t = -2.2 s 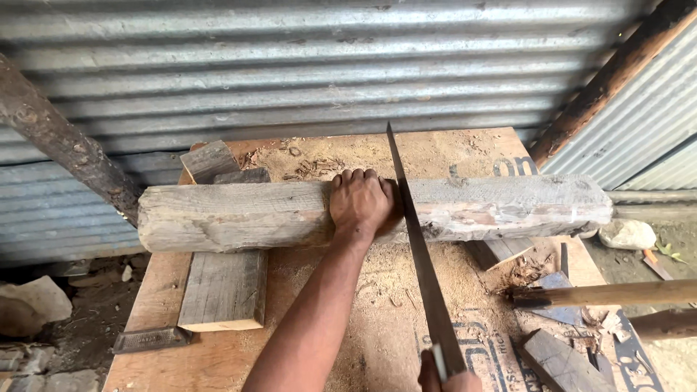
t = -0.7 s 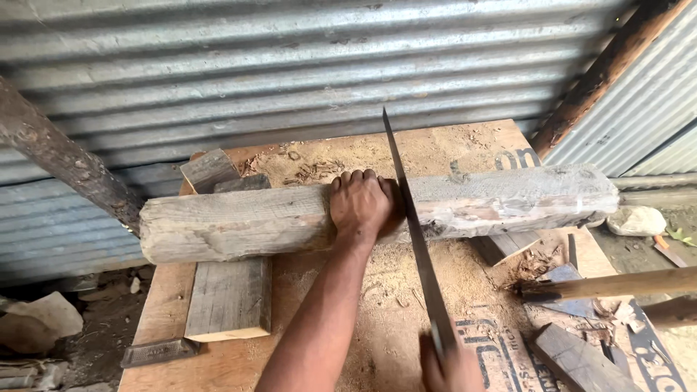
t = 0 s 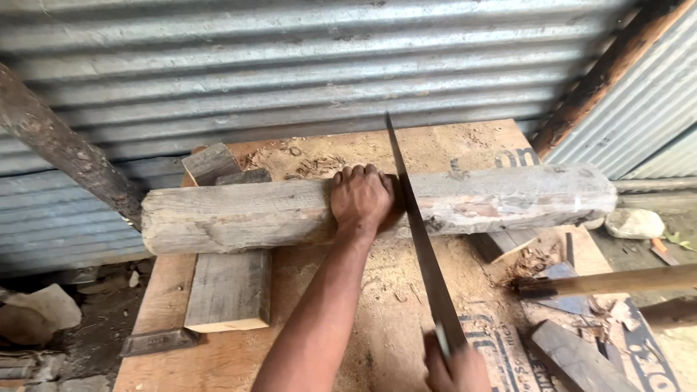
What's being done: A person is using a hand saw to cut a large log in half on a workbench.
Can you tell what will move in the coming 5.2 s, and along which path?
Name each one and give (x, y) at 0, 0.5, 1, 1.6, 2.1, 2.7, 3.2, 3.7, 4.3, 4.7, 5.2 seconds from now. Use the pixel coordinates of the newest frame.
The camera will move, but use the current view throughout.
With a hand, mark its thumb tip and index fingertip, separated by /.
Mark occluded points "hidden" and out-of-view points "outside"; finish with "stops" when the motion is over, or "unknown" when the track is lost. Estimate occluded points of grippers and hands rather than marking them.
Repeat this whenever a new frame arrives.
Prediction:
hand saw: (424, 253) (426, 257) (426, 267) (429, 260) (425, 264) (423, 260) (425, 253) (427, 261) (428, 260) (426, 243) (425, 251)
left hand: (387, 175)/(371, 180) (388, 175)/(372, 180) (388, 178)/(372, 181) (386, 174)/(372, 179) (387, 176)/(372, 179) (387, 177)/(371, 179) (388, 176)/(371, 180) (388, 176)/(372, 180) (365, 179)/(356, 172) (366, 219)/(330, 174) (381, 213)/(333, 169)
right hand: (427, 331)/(430, 357) (426, 341)/(427, 358) (426, 347)/(422, 355) (426, 345)/(438, 366) (422, 344)/(423, 370) (424, 345)/(424, 357) (427, 336)/(420, 357) (426, 343)/(432, 362) (434, 349)/(432, 377) (429, 318)/(422, 316) (428, 334)/(429, 348)

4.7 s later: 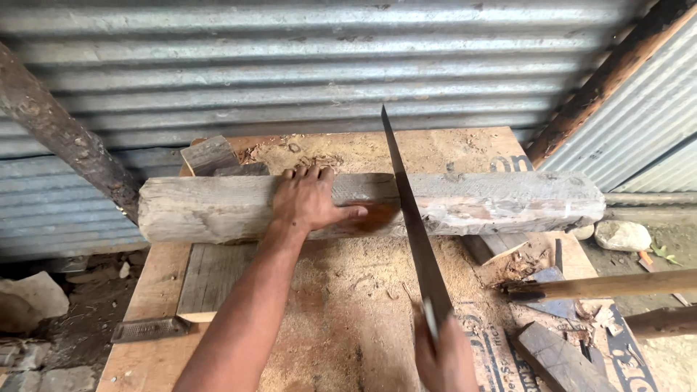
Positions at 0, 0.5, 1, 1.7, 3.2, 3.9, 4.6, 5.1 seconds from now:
hand saw: (419, 240) (418, 248) (416, 245) (413, 220) (415, 244) (406, 205) (407, 209) (406, 201)
left hand: (362, 214)/(329, 168) (377, 208)/(331, 163) (392, 210)/(349, 172) (394, 211)/(347, 175) (391, 210)/(346, 173) (388, 211)/(345, 177) (366, 182)/(345, 175) (362, 183)/(346, 183)
right hand: (419, 312)/(413, 310) (417, 329)/(418, 342) (412, 324)/(406, 346) (410, 297)/(402, 312) (413, 338)/(408, 330) (406, 282)/(405, 274) (408, 285)/(410, 281) (396, 276)/(402, 276)

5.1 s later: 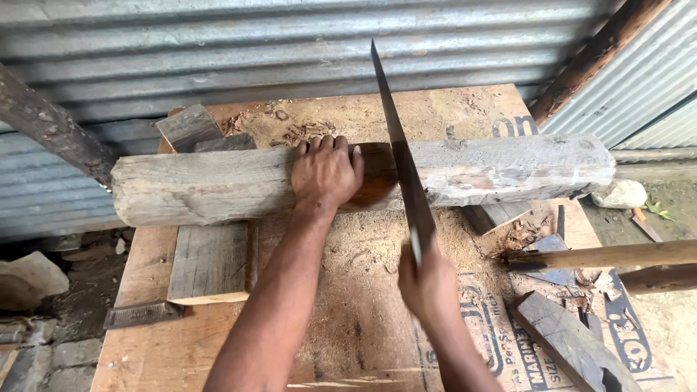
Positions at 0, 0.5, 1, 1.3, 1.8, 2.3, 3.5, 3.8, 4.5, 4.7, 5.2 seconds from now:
hand saw: (405, 172) (402, 163) (405, 165) (408, 184) (404, 163) (405, 156) (401, 162) (402, 163) (412, 204) (404, 167) (406, 172)
left hand: (358, 153)/(340, 153) (359, 152)/(341, 153) (360, 150)/(341, 150) (360, 153)/(340, 150) (358, 155)/(339, 156) (359, 156)/(350, 153) (363, 157)/(362, 152) (361, 156)/(359, 152) (374, 152)/(364, 148) (363, 152)/(362, 144) (368, 153)/(362, 148)
right hand: (397, 251)/(402, 251) (392, 245)/(398, 252) (399, 240)/(408, 236) (408, 268)/(412, 269) (395, 241)/(401, 245) (401, 237)/(398, 243) (397, 237)/(400, 251) (400, 240)/(401, 253) (411, 292)/(411, 314) (405, 245)/(400, 261) (403, 256)/(398, 276)

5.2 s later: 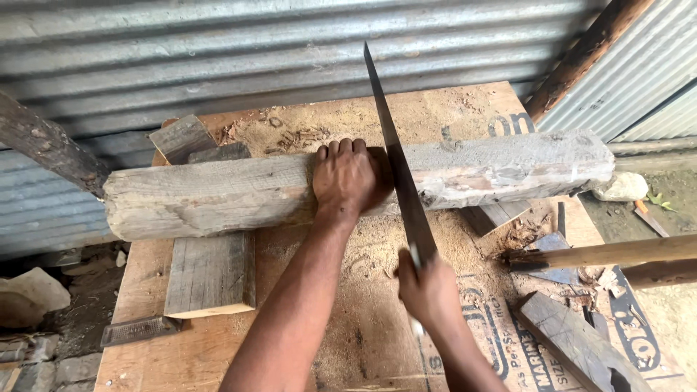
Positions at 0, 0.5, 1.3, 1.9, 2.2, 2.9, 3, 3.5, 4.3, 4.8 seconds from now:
hand saw: (401, 174) (406, 197) (407, 198) (413, 220) (403, 178) (427, 250) (420, 227) (407, 188) (401, 175) (407, 195)
left hand: (362, 156)/(356, 151) (367, 155)/(357, 153) (364, 152)/(358, 158) (375, 152)/(360, 150) (361, 151)/(358, 164) (374, 150)/(361, 149) (371, 150)/(361, 147) (364, 150)/(358, 150) stops
right hand: (401, 259)/(397, 279) (407, 285)/(405, 307) (411, 288)/(404, 308) (416, 312)/(414, 328) (409, 259)/(403, 282) (436, 345)/(434, 347) (424, 319)/(430, 333) (418, 269)/(407, 275) (406, 255)/(410, 251) (414, 279)/(414, 294)

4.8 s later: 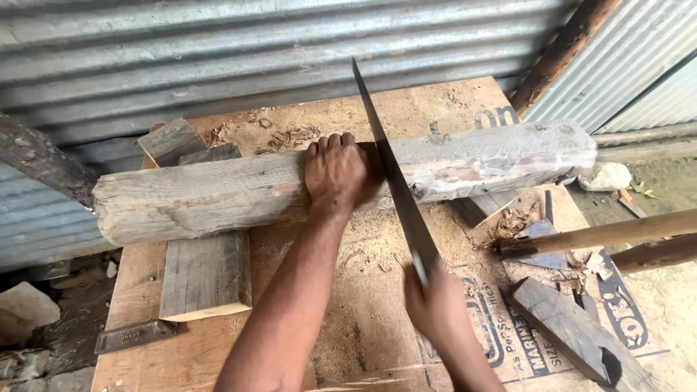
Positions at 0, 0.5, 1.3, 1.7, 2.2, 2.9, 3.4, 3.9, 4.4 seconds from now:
hand saw: (399, 189) (407, 212) (396, 193) (402, 208) (402, 199) (427, 233) (421, 227) (417, 203) (428, 221)
large grey squared log: (350, 177) (356, 177) (355, 178) (358, 173) (350, 166) (363, 193) (361, 184) (355, 171) (361, 184)
left hand: (353, 150)/(346, 146) (357, 146)/(347, 145) (349, 147)/(345, 144) (359, 143)/(349, 150) (356, 141)/(343, 138) (385, 225)/(348, 153) (384, 212)/(359, 163) (382, 194)/(363, 143) (398, 229)/(381, 181)
right hand: (409, 271)/(410, 286) (415, 296)/(419, 319) (406, 270)/(415, 261) (410, 302)/(416, 314) (410, 294)/(415, 333) (443, 345)/(433, 355) (440, 342)/(442, 353) (434, 301)/(431, 317) (448, 319)/(438, 335)

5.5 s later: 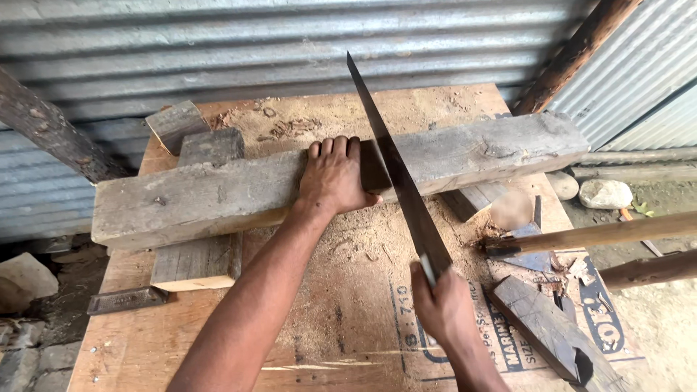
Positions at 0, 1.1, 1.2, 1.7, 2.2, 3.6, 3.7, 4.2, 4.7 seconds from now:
hand saw: (404, 187) (400, 206) (396, 194) (397, 205) (395, 204) (393, 202) (398, 213) (399, 214) (392, 191)
left hand: (382, 205)/(355, 143) (369, 204)/(352, 140) (371, 204)/(350, 144) (359, 198)/(349, 149) (377, 205)/(355, 145) (347, 188)/(353, 166) (354, 191)/(356, 145) (348, 185)/(358, 142) (343, 182)/(353, 165)
right hand: (416, 265)/(415, 297) (402, 290)/(410, 321) (396, 273)/(399, 304) (398, 288)/(405, 320) (394, 286)/(401, 328) (396, 292)/(395, 316) (396, 306)/(398, 335) (398, 310)/(403, 332) (396, 275)/(396, 301)

